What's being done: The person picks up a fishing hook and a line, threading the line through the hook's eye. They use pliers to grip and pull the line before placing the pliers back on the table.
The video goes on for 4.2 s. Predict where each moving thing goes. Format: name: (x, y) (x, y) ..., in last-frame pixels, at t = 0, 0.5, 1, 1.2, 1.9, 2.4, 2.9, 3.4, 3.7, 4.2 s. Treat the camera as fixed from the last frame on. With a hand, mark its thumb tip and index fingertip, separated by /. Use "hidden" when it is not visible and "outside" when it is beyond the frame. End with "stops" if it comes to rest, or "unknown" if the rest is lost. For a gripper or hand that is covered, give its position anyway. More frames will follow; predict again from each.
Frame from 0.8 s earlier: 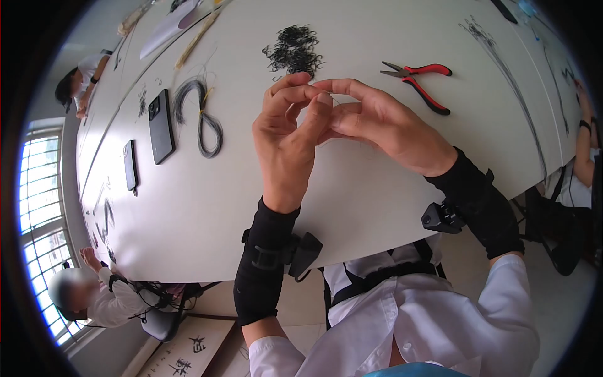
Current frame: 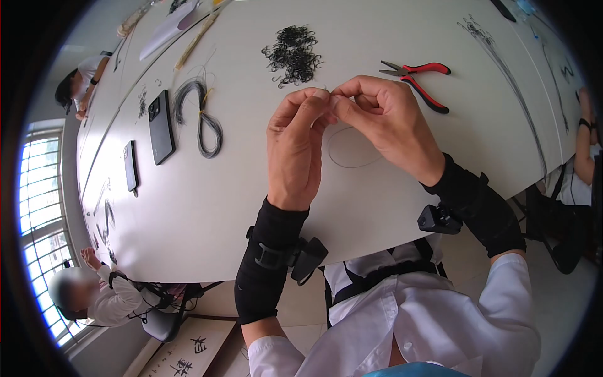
red and black pliers: (413, 77) (413, 77) (413, 77) (413, 77) (363, 98) (346, 105) (413, 39) hidden hidden (569, 81)
thin fishing line strand: (351, 167) (353, 167) (365, 182) (383, 135) (381, 162) (340, 119) (339, 153) (409, 37) (438, 37) (431, 82)
small black fishing hook: (329, 92) (334, 96) (319, 98) (315, 97) hidden hidden hidden hidden hidden hidden
left hand: (313, 98)/(324, 94) (317, 98)/(329, 100) (300, 97)/(315, 100) (301, 97)/(312, 101) (302, 96)/(312, 100) (303, 96)/(314, 102) (304, 99)/(313, 103) (302, 100)/(313, 102) (301, 100)/(312, 102) (295, 94)/(308, 99)
right hand: (335, 103)/(333, 104) (339, 108)/(338, 112) (341, 104)/(342, 107) (365, 103)/(365, 86) (376, 111)/(373, 91) (351, 117)/(358, 99) (415, 46)/(422, 45) unknown

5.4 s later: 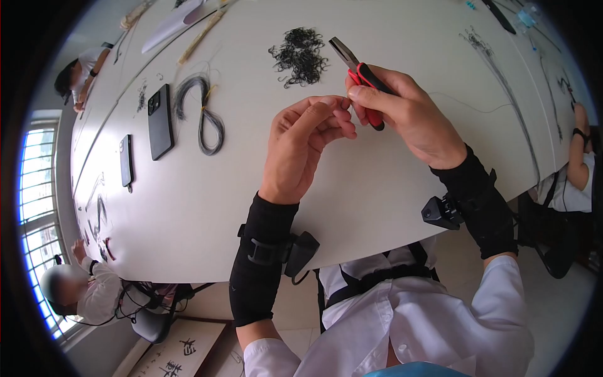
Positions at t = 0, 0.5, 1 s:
left hand: (326, 98)/(346, 106) (318, 96)/(333, 95) (335, 113)/(338, 93)
right hand: (353, 91)/(352, 100) (345, 100)/(343, 100) (361, 101)/(343, 98)

